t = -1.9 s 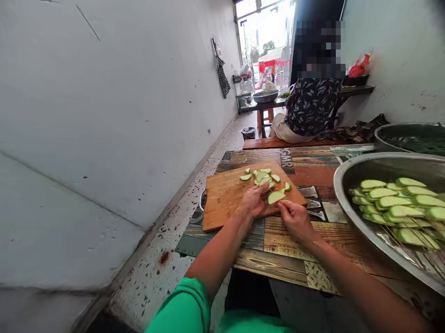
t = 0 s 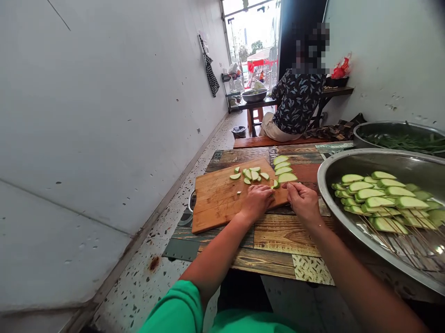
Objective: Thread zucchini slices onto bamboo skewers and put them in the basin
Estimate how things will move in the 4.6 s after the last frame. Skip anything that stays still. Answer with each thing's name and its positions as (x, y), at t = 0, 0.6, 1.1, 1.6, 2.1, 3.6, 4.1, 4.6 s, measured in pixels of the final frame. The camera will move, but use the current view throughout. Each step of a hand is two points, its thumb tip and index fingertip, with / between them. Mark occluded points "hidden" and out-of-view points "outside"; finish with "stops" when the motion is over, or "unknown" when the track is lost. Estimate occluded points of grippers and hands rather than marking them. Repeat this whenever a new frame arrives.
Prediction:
bamboo skewer loaded with zucchini slices: (284, 171) (268, 180) (254, 194) stops
small zucchini slice: hidden hidden (235, 173) (234, 173) (235, 173) (242, 174) (246, 181) (246, 183)
left hand: (275, 199)/(280, 194) (246, 177)/(245, 175) (233, 174)/(234, 175) (232, 174)/(234, 175) (233, 174)/(234, 175) (242, 174)/(243, 172) (246, 175)/(245, 176) (238, 175)/(236, 177)
right hand: (287, 183)/(282, 187) (277, 191)/(273, 196) (265, 205)/(264, 213) (264, 205)/(262, 213) (264, 205)/(264, 214) (264, 201)/(262, 207) (264, 202)/(262, 206) (264, 204)/(263, 211)

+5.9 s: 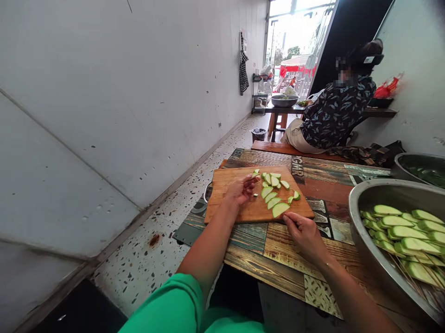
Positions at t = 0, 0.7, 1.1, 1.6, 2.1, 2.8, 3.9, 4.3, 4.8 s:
bamboo skewer loaded with zucchini slices: (273, 202) (274, 202) (274, 202) (273, 204) (273, 203) (278, 198) outside (313, 218) (282, 201)
small zucchini slice: (266, 191) (267, 192) (267, 191) (266, 193) (268, 192) (272, 188) (293, 197) (304, 202) hidden
left hand: (252, 176)/(254, 176) (255, 176)/(257, 178) (254, 177)/(258, 176) (255, 177)/(257, 178) (262, 181)/(262, 182) (262, 174)/(266, 177) (269, 180)/(266, 185) (280, 182)/(285, 185) (281, 189)/(284, 190)
right hand: (284, 217)/(279, 221) (283, 217)/(280, 224) (284, 217)/(280, 222) (283, 219)/(279, 224) (283, 217)/(279, 224) (287, 213)/(281, 218) outside (339, 244)/(327, 250) (287, 220)/(280, 222)

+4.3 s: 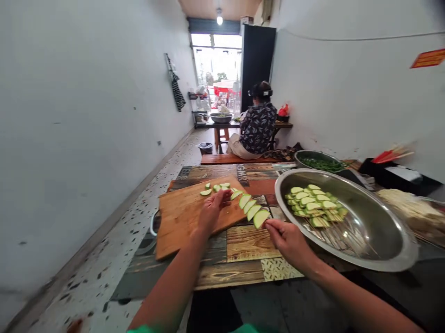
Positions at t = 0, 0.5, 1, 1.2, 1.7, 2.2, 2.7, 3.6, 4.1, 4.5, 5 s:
bamboo skewer loaded with zucchini slices: (252, 210) (231, 206) (231, 209) (231, 210) (230, 210) (230, 209) (230, 210) (232, 208) stops
left hand: (224, 190)/(230, 191) (228, 196)/(231, 196) (228, 196)/(227, 200) (231, 201)/(225, 204) (230, 199)/(221, 204) (229, 199)/(221, 204) (230, 199)/(219, 204) (235, 202)/(231, 205) (234, 199)/(229, 203) (240, 204)/(238, 207) (237, 202)/(233, 208)
right hand: (269, 222)/(265, 230) (237, 220)/(234, 224) (238, 222)/(234, 225) (239, 223)/(234, 225) (240, 223)/(235, 224) (239, 223)/(237, 224) (239, 223)/(237, 225) (239, 221)/(236, 222) (239, 222)/(237, 224) (241, 220)/(237, 221) (239, 218)/(238, 223)

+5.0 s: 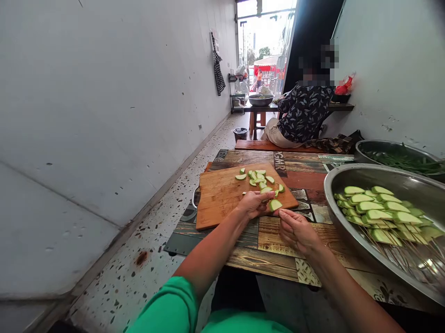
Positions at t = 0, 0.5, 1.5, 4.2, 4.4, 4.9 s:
bamboo skewer loaded with zucchini slices: (270, 196) (274, 191) (279, 193) hidden hidden hidden
thin bamboo skewer: hidden hidden hidden (290, 210) (287, 207) (274, 194)
left hand: (278, 193)/(270, 198) (289, 203)/(281, 205) (290, 201)/(282, 205) (267, 184)/(281, 187) (266, 188)/(273, 189) (264, 185)/(266, 190)
right hand: (278, 211)/(274, 215) (282, 209)/(276, 211) (284, 212)/(276, 214) (324, 244)/(325, 244) (304, 230)/(306, 236) (274, 201)/(272, 202)

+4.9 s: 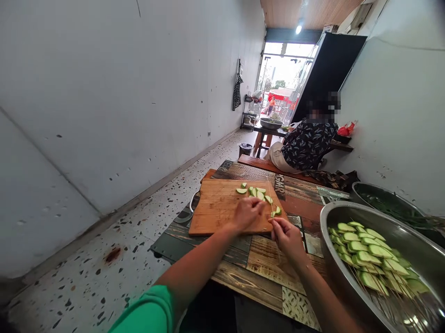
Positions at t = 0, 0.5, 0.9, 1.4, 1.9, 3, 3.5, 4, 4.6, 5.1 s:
thin bamboo skewer: (272, 215) (273, 216) (271, 221) (269, 219) (278, 219) (263, 220) (263, 220) (263, 220) (271, 235) (270, 233)
half-moon zucchini slice: (241, 191) (242, 191) (252, 192) (255, 212) (260, 211) (245, 189) (245, 189) (246, 190) (251, 192) (251, 195)
left hand: (265, 204)/(265, 209) (246, 193)/(245, 194) (258, 189)/(257, 194) (269, 218)/(258, 210) (266, 216)/(264, 210) (245, 188)/(245, 187) (245, 189)/(245, 188) (246, 190)/(246, 189) (251, 189)/(254, 190) (253, 192)/(253, 191)
right hand: (272, 222)/(268, 223) (275, 224)/(269, 219) (274, 229)/(268, 219) (272, 227)/(267, 219) (280, 227)/(274, 217) (268, 230)/(263, 223) (268, 230)/(263, 223) (267, 231)/(263, 224) (267, 226)/(258, 224) (265, 227)/(259, 228)

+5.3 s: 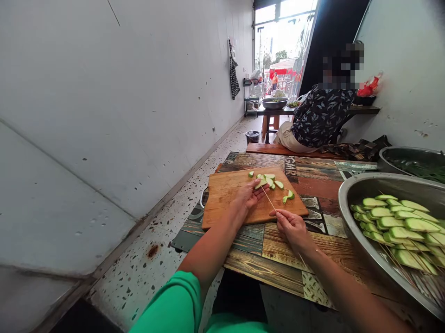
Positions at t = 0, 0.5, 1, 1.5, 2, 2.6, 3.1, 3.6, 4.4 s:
thin bamboo skewer: (282, 221) (284, 218) (282, 208) (280, 200) (279, 201) (283, 202) (278, 208) stops
half-moon zucchini slice: (261, 183) (270, 189) (264, 182) (272, 180) (274, 185) (281, 191) (257, 180) (261, 182) (261, 182)
left hand: (260, 180)/(260, 179) (267, 184)/(269, 184) (262, 179)/(264, 178) (264, 175)/(274, 174) (270, 186)/(276, 179) (283, 188)/(282, 191) (254, 180)/(257, 179) (259, 182)/(262, 180) (261, 181)/(263, 179)

